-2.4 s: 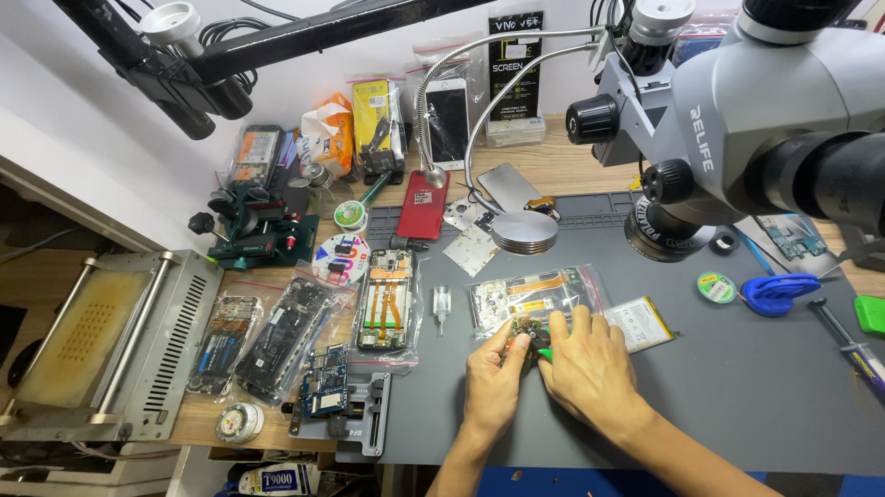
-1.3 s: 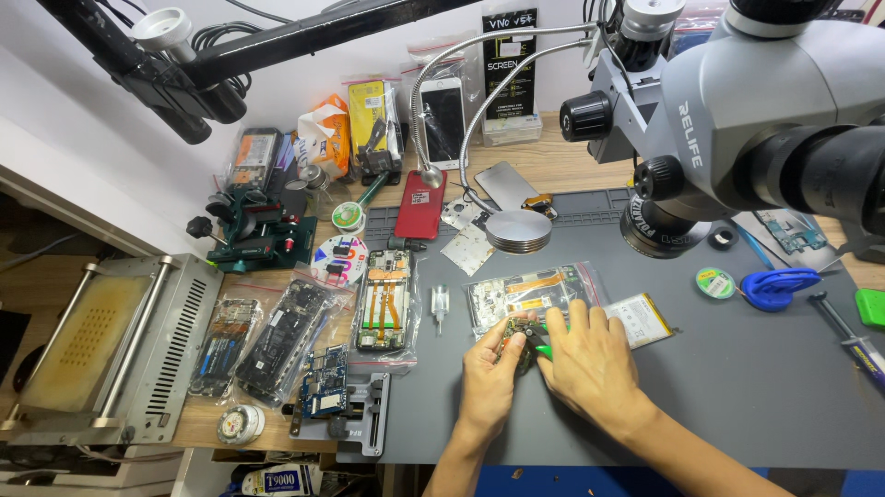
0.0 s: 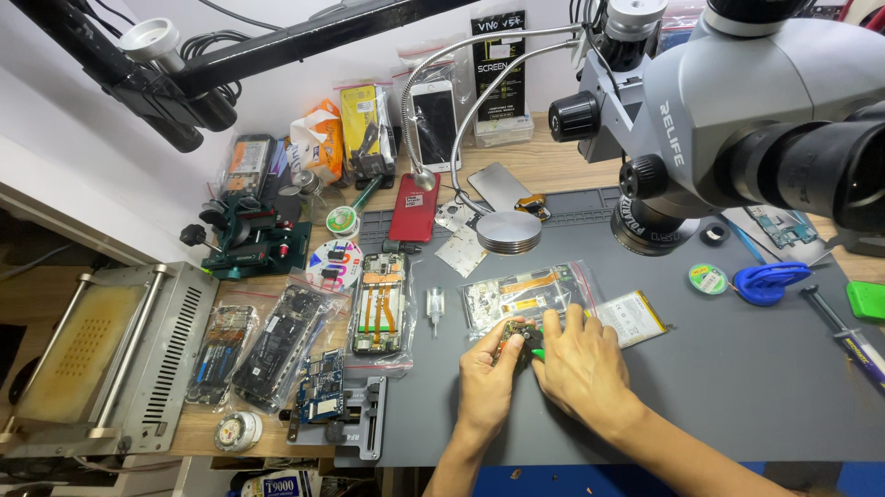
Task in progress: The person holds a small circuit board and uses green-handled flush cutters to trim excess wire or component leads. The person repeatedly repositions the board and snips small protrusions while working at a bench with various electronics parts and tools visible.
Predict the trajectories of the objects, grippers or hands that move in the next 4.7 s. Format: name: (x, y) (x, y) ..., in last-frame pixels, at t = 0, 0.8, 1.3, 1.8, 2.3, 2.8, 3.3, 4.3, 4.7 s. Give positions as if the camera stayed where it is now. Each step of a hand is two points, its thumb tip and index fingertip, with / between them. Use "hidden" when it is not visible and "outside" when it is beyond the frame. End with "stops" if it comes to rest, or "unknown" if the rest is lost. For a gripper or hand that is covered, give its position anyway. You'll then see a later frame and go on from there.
right hand: (537, 356)/(558, 335) (537, 357)/(556, 337) (541, 360)/(555, 342) (549, 363)/(561, 336) (540, 362)/(560, 339) (535, 359)/(562, 338) (552, 349)/(566, 337) (544, 363)/(558, 339) (562, 376)/(568, 345)

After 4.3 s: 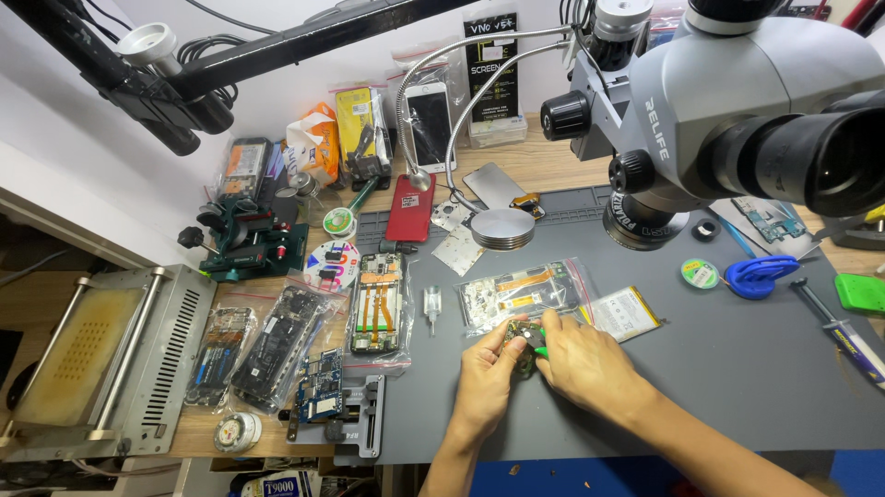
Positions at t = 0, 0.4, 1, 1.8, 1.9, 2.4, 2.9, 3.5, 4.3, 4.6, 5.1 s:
small green circuit board: (521, 341) (520, 343) (520, 350) (537, 365) (539, 363) (538, 359) (537, 355) (540, 350) stops
green-handled flush cutters: (541, 344) (548, 346) (610, 346) (588, 366) (581, 365) (572, 364) (565, 358) (558, 355) stops
left hand: (523, 338)/(529, 315) (521, 338)/(521, 310) (515, 347)/(527, 314) (543, 362)/(545, 335) (544, 364)/(546, 333) (543, 354)/(545, 331) (540, 349)/(546, 329) (543, 347)/(546, 327) (539, 348)/(541, 323) (537, 349)/(527, 315) (535, 346)/(547, 330)
right hand: (540, 359)/(553, 336) (558, 371)/(563, 341) (605, 369)/(582, 326) (585, 387)/(568, 336) (576, 384)/(560, 334) (568, 377)/(557, 329) (560, 374)/(569, 318) (559, 363)/(583, 340) (558, 360)/(577, 336) (557, 361)/(579, 337) (549, 361)/(576, 338)

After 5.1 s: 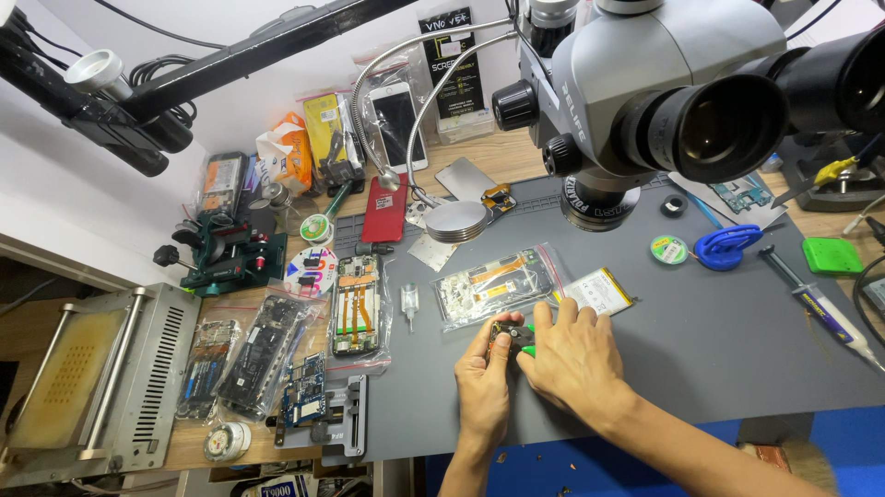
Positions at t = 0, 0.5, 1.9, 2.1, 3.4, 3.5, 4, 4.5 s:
small green circuit board: (506, 335) (504, 339) (505, 337) (506, 339) (511, 347) (511, 346) (512, 345) (520, 362)
green-handled flush cutters: (530, 341) (529, 340) (535, 338) (535, 341) (541, 342) (539, 342) (545, 347) (551, 353)
left hand: (506, 334)/(517, 318) (506, 338)/(508, 314) (512, 335)/(516, 316) (510, 340)/(506, 311) (510, 347)/(501, 312) (511, 347)/(502, 310) (509, 351)/(516, 315) (517, 357)/(528, 334)
right hand: (526, 348)/(551, 324) (527, 347)/(549, 326) (531, 345)/(551, 323) (535, 351)/(553, 333) (543, 360)/(534, 324) (543, 359)/(535, 326) (545, 363)/(560, 361) (544, 372)/(568, 383)

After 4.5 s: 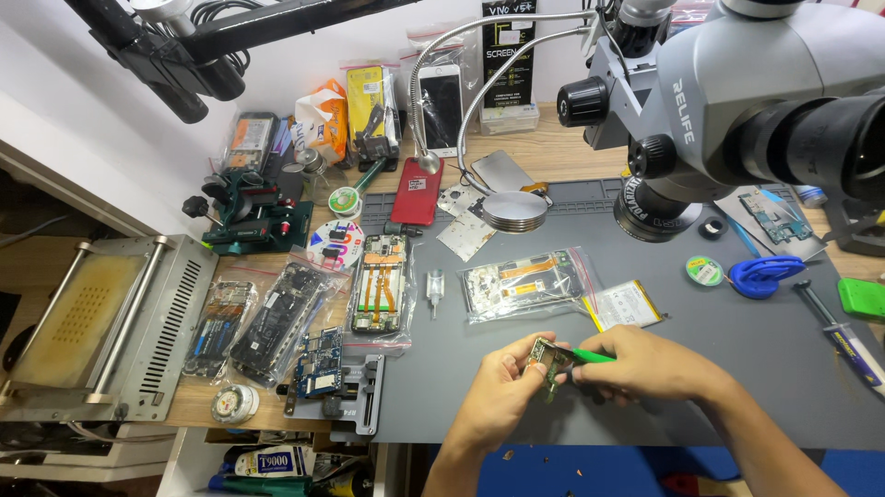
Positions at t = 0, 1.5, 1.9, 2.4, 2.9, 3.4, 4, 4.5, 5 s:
small green circuit board: (548, 363) (534, 352) (537, 352) (538, 352) (539, 350) (538, 342) (538, 339) (531, 333) (526, 334)
green-handled flush cutters: (584, 358) (596, 350) (589, 356) (571, 357) (565, 355) (563, 351) (561, 349) (553, 345) (551, 345)
left hand: (547, 357)/(558, 336) (528, 344)/(535, 318) (536, 346)/(540, 317) (536, 343)/(540, 318) (538, 340)/(547, 319) (536, 337)/(542, 312) (538, 335)/(546, 310) (531, 330)/(540, 309) (527, 330)/(537, 314)
right hand: (574, 376)/(599, 390) (597, 370)/(591, 315) (585, 376)/(573, 320) (568, 376)/(565, 319) (559, 370)/(554, 314) (560, 369)/(565, 324) (553, 366)/(566, 325) (548, 358)/(565, 328) (547, 356)/(560, 322)

